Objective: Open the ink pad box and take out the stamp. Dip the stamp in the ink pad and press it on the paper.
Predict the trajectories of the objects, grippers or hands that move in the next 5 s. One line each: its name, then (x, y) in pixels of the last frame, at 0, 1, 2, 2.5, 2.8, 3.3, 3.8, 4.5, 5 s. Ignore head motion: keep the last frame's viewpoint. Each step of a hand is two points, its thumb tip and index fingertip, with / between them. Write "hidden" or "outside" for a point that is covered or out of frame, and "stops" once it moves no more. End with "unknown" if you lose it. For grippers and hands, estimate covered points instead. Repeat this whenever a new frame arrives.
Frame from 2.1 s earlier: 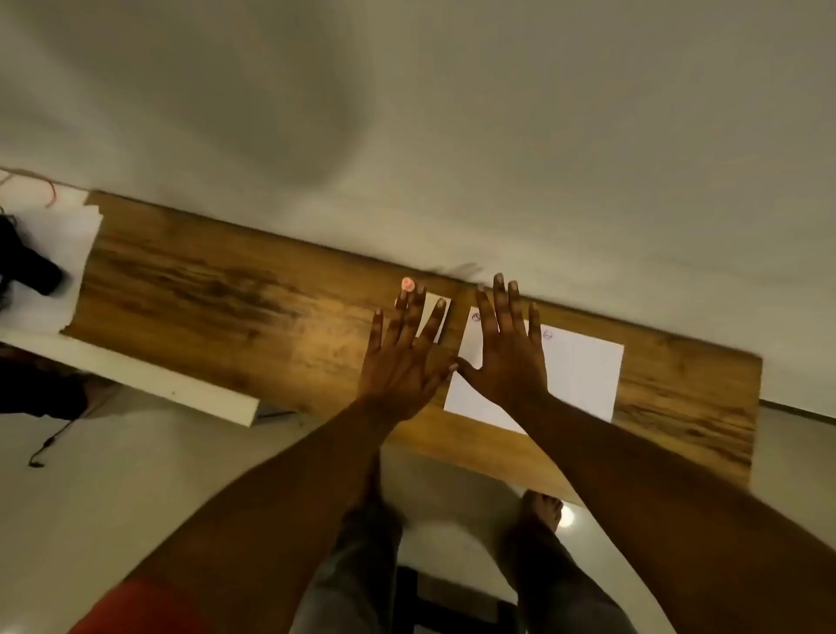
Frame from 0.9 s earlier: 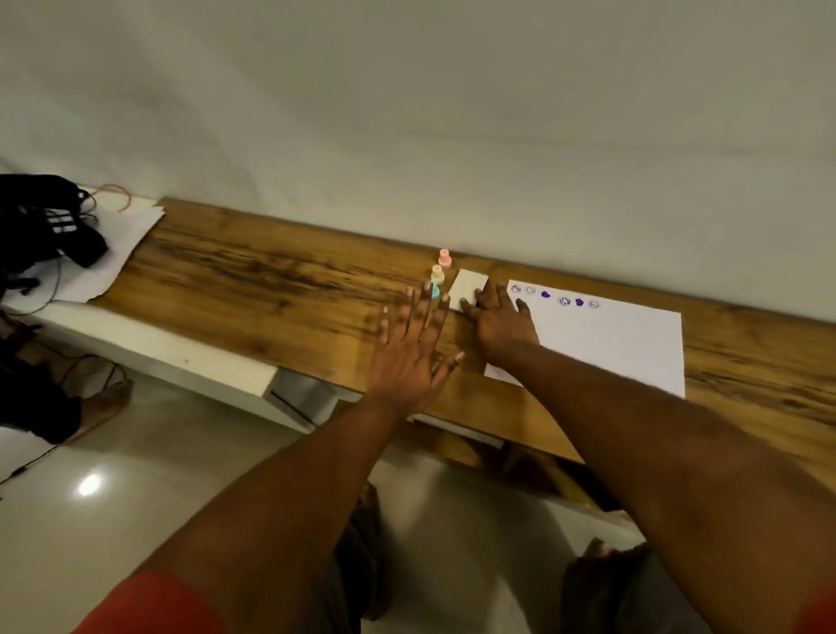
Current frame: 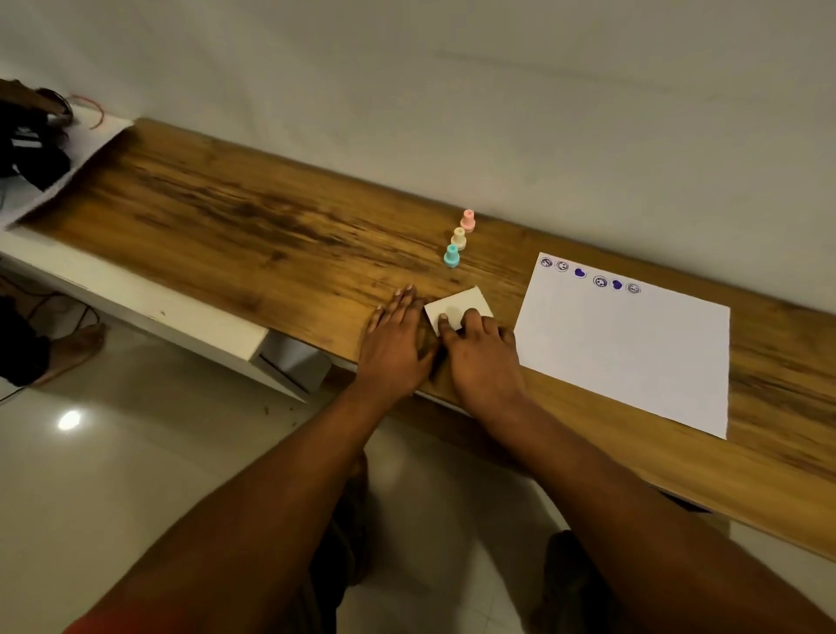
purple ink pad with white lid: (458, 311) (462, 332) (462, 323) (461, 326) stops
teal stamp: (452, 256) (452, 256) (452, 256) (452, 256) (452, 256) (452, 256) (426, 276) (436, 281) (442, 300)
left hand: (439, 339)/(422, 294) (443, 350)/(433, 303) (438, 352)/(434, 302) (438, 353)/(432, 304) (438, 354)/(432, 305) (424, 352)/(424, 305) (405, 308)/(396, 288) (424, 287)/(425, 280) (438, 305)/(438, 304)
right hand: (442, 358)/(444, 311) (472, 326)/(463, 306) (478, 279)/(475, 278) (473, 285)/(474, 276) (471, 280)/(473, 272) (450, 270)/(452, 236) (422, 276)/(420, 258) (439, 268)/(440, 286) (441, 290)/(446, 312)

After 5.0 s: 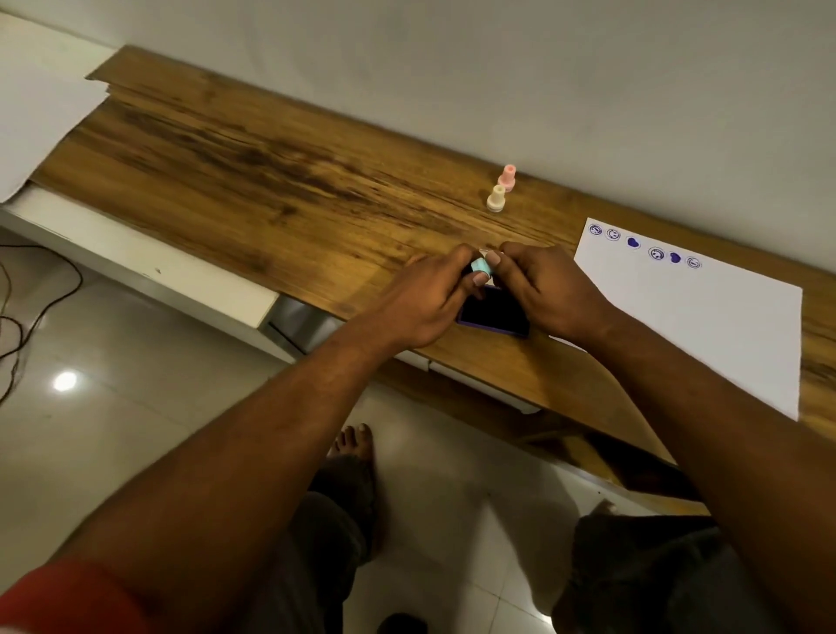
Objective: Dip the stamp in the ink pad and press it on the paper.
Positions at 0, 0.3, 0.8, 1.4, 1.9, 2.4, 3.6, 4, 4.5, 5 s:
teal stamp: (482, 267) (496, 270) (499, 289) (501, 256) (503, 248) hidden (722, 255) stops
teal stamp cap: hidden (454, 264) (443, 284) stops
left hand: (483, 272)/(479, 270) (460, 272)/(455, 268) (444, 290)/(443, 270) (475, 305)/(463, 250) (485, 325)/(476, 283) (486, 323)/(480, 279) (688, 359)/(682, 302) (693, 358)/(680, 319) stops
right hand: (489, 254)/(490, 280) (496, 260)/(503, 268) (495, 283)/(509, 274) (493, 250)/(518, 251) (498, 241)/(524, 245) (498, 306)/(516, 292) (743, 246)/(724, 271) (741, 240)/(737, 270) (733, 260)/(726, 274) (733, 269)/(730, 281)

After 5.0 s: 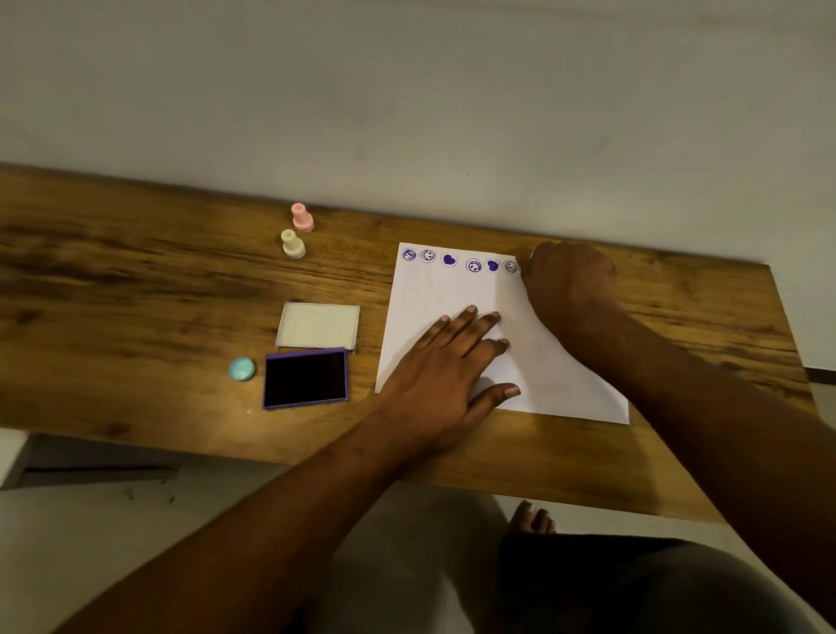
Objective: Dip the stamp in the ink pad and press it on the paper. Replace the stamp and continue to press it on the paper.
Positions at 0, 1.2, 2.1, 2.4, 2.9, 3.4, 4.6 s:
teal stamp: (533, 255) (506, 234) (243, 357) (240, 366) (248, 367) (248, 353) (223, 355)
teal stamp cap: (242, 369) (242, 369) (238, 375) (235, 375) (241, 374) (244, 372) (219, 366)
left hand: (512, 381)/(505, 336) (430, 330)/(421, 291) (240, 389)/(227, 353) (242, 387)/(227, 353) (239, 382)/(225, 354) (250, 380)/(232, 354) (224, 372)/(206, 348)
right hand: (542, 266)/(544, 278) (518, 224)/(504, 258) (231, 371)/(224, 348) (232, 380)/(225, 354) (235, 376)/(222, 357) (243, 362)/(232, 343) (208, 367)/(189, 326)

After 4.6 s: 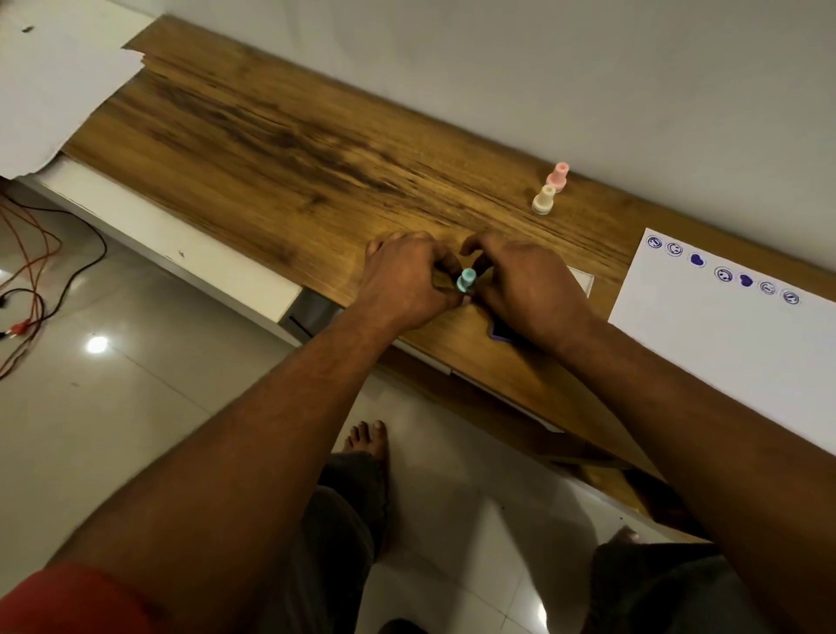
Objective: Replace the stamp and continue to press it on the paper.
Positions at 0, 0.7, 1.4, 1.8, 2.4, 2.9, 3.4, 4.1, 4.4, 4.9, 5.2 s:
cream stamp: (543, 200) (543, 200) (531, 225) (558, 253) (528, 281) (507, 284) (519, 284) (543, 311) hidden hidden hidden
left hand: (471, 293)/(457, 268) (454, 278)/(453, 235) (501, 252)/(485, 224) (560, 263)/(542, 252) (526, 285)/(515, 298) (443, 325)/(438, 298) (442, 326)/(432, 289) (511, 375)/(502, 332) (506, 374)/(504, 331) (500, 382)/(496, 339) (514, 383)/(502, 341)
right hand: (466, 285)/(464, 244) (548, 219)/(539, 184) (548, 204)/(534, 228) (579, 228)/(567, 265) (545, 272)/(544, 286) (515, 277)/(514, 276) (518, 278)/(535, 288) (525, 309)/(552, 303) (544, 270)/(578, 281) (542, 317)/(560, 309) (530, 313)/(553, 305)

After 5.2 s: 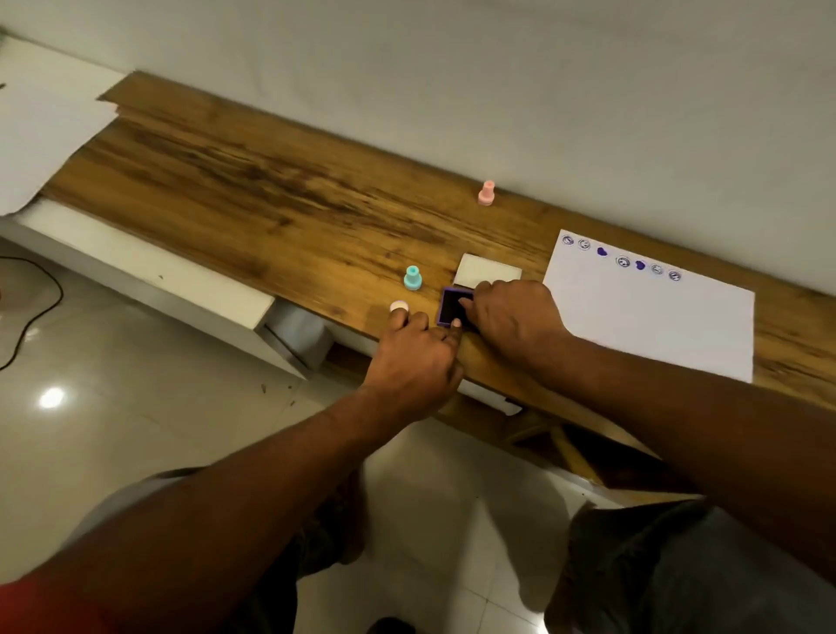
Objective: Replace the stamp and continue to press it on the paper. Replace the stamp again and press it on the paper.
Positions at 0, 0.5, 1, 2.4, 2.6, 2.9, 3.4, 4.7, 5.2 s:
cream stamp: hidden (666, 240) (704, 264) hidden hidden (813, 265) (741, 240) (405, 301) (401, 305)
left hand: (458, 358)/(448, 327) (506, 337)/(496, 302) (628, 358)/(637, 311) (639, 360)/(646, 310) (636, 363)/(645, 311) (636, 365)/(641, 313) (637, 364)/(641, 313) (403, 313)/(393, 297) (403, 310)/(392, 292)
right hand: (467, 301)/(487, 294) (681, 219)/(650, 250) (717, 249)/(701, 280) unknown

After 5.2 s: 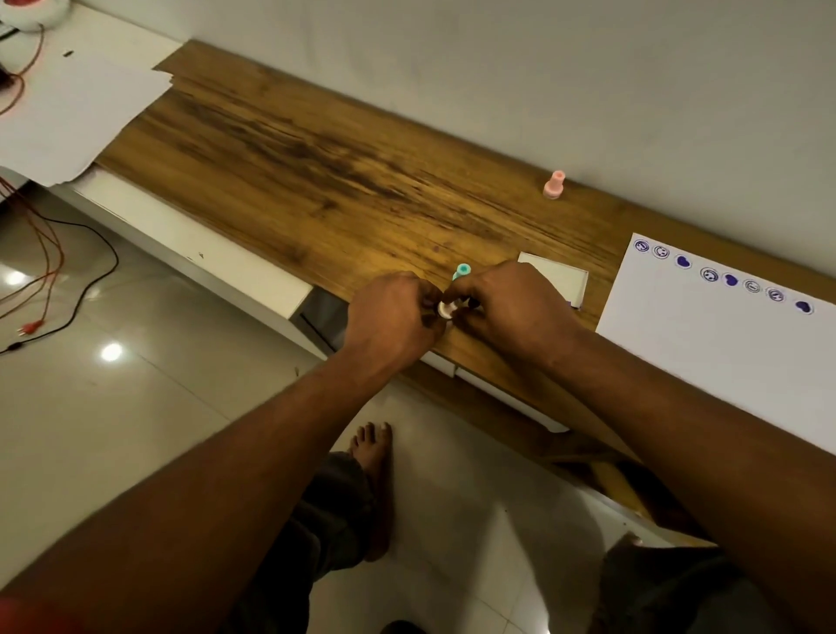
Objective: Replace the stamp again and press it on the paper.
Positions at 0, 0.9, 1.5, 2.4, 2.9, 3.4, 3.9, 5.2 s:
cream stamp: (449, 309) (433, 292) (433, 282) stops
pink stamp: (554, 186) (554, 186) (549, 194) (559, 320) (555, 291) (542, 293) (553, 237) (733, 266)
left hand: (450, 313)/(440, 291) (436, 295)/(424, 277) (437, 296)/(422, 249) (576, 329)/(542, 309) (561, 297)/(544, 313) (510, 363)/(497, 328) (508, 370)/(497, 333) (632, 365)/(606, 324)
right hand: (451, 309)/(439, 295) (463, 248)/(460, 229) (559, 197)/(552, 180) (575, 296)/(572, 336) (569, 270)/(564, 300) (545, 279)/(556, 285) (551, 224)/(577, 245) (766, 240)/(730, 279)

